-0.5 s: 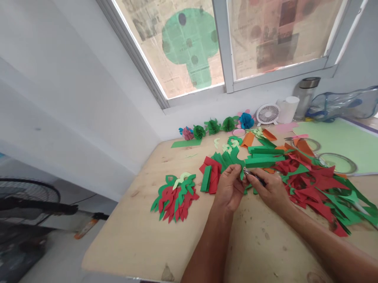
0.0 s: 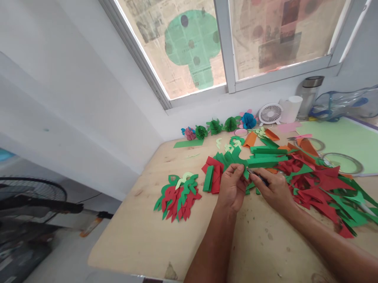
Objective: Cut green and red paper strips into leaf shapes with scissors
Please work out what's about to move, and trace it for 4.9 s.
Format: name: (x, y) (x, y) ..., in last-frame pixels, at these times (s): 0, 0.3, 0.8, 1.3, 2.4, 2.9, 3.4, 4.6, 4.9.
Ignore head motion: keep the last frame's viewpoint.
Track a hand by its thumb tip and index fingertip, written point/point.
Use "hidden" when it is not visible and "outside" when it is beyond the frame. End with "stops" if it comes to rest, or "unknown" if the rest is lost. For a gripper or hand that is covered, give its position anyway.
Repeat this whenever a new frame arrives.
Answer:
small dark scissors: (258, 175) (258, 175) (259, 176) (259, 176) (259, 169) (266, 165) (271, 163) (260, 169) (261, 171)
green paper leaf cutout: (246, 172) (246, 172) (247, 172) (249, 170) (250, 166) (253, 164) (257, 164) (250, 167) (250, 167)
left hand: (245, 166)/(241, 169) (244, 165)/(242, 170) (245, 166)/(242, 170) (246, 166)/(244, 172) (247, 170)/(240, 171) (251, 172)/(244, 164) (255, 175)/(261, 171) (248, 172)/(247, 169) (250, 172)/(248, 167)
right hand: (251, 177)/(249, 179) (251, 176)/(250, 178) (252, 175)/(250, 177) (253, 176)/(253, 182) (258, 166)/(256, 176) (255, 168)/(260, 174) (260, 164)/(267, 173) (254, 173)/(255, 180) (252, 174)/(256, 180)

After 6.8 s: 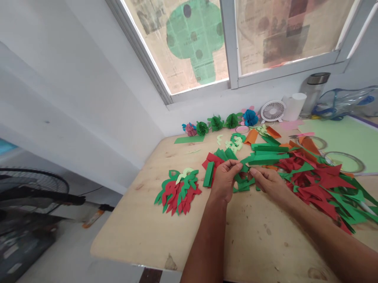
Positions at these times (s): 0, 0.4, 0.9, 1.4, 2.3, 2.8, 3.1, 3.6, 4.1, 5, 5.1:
small dark scissors: (250, 168) (250, 168) (251, 167) (251, 168) (271, 160) (267, 161) (267, 163) (273, 165) (265, 171) (249, 170) (249, 169)
green paper leaf cutout: (245, 164) (245, 164) (245, 163) (245, 163) (255, 167) (255, 170) (250, 168) (255, 159) (249, 162) (240, 160) (239, 160)
left hand: (245, 165)/(241, 166) (245, 165)/(241, 166) (245, 164)/(242, 166) (245, 164)/(242, 166) (247, 170)/(251, 169) (249, 173)/(256, 173) (244, 171)/(252, 166) (253, 165)/(253, 170) (251, 166)/(246, 170) (241, 163)/(239, 166) (241, 162)/(238, 166)
right hand: (250, 169)/(250, 182) (250, 169)/(249, 181) (250, 170)/(249, 181) (250, 170)/(249, 181) (266, 157)/(259, 161) (257, 164)/(257, 169) (256, 163)/(257, 167) (259, 163)/(260, 166) (253, 168)/(253, 171) (247, 172)/(257, 189) (247, 172)/(257, 188)

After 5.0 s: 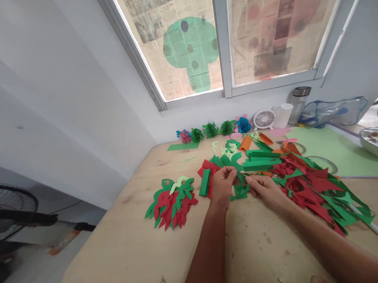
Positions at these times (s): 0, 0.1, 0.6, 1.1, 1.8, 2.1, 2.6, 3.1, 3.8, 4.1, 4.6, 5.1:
small dark scissors: (246, 176) (246, 175) (247, 176) (247, 176) (246, 176) (246, 175) (247, 175) (247, 175) (254, 171) (262, 168) (263, 169) (268, 168)
green paper leaf cutout: (237, 166) (237, 166) (239, 167) (239, 167) (238, 167) (238, 167) (239, 168) (240, 168) (245, 166) (252, 173) (253, 172) (255, 172)
left hand: (239, 169)/(237, 172) (238, 168)/(236, 172) (240, 170)/(238, 173) (241, 169)/(238, 173) (240, 169)/(237, 172) (239, 169)/(237, 172) (241, 169)/(237, 173) (241, 169)/(238, 173) (245, 171)/(242, 176) (251, 178)/(249, 181) (255, 179)/(251, 182) (258, 179)/(253, 182)
right hand: (245, 178)/(255, 195) (245, 178)/(256, 194) (245, 179)/(256, 191) (245, 179)/(257, 190) (245, 180)/(253, 191) (245, 180)/(255, 190) (245, 179)/(255, 191) (246, 179)/(254, 190) (252, 169)/(254, 178) (253, 170)/(256, 175) (251, 173)/(255, 176) (256, 169)/(258, 173)

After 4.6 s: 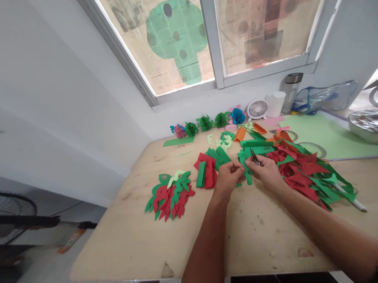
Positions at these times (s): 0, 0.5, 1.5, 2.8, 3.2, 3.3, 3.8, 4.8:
small dark scissors: (255, 157) (259, 156) (266, 152) (250, 160) (249, 163) (250, 165) (255, 157) (251, 172)
green paper leaf cutout: (245, 161) (246, 160) (248, 161) hidden hidden hidden (182, 181) (182, 181)
folded green paper strip: (201, 174) (201, 174) (201, 174) (203, 172) (204, 170) (203, 175) (235, 154) (228, 153)
left hand: (248, 167)/(244, 170) (251, 167)/(246, 170) (248, 168)/(243, 172) (203, 177)/(198, 177) (203, 179)/(198, 177) (202, 177)/(198, 177) (240, 156)/(235, 159) (239, 151)/(236, 157)
right hand: (243, 162)/(248, 164) (248, 158)/(251, 162) (254, 153)/(257, 158) (243, 164)/(244, 167) (241, 166)/(242, 170) (241, 166)/(242, 170) (247, 161)/(250, 167) (247, 159)/(247, 175)

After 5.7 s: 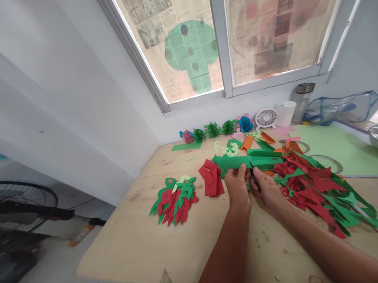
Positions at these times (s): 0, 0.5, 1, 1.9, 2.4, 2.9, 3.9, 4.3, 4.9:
right hand: (252, 168)/(256, 188) (252, 169)/(253, 185) (252, 168)/(250, 183) stops

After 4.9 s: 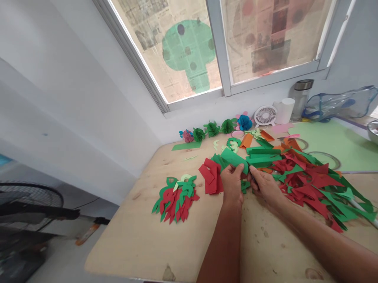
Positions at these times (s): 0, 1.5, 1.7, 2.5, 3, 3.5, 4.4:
folded green paper strip: (234, 160) (235, 156) (236, 157) (239, 157) (241, 157) (243, 157) (244, 159)

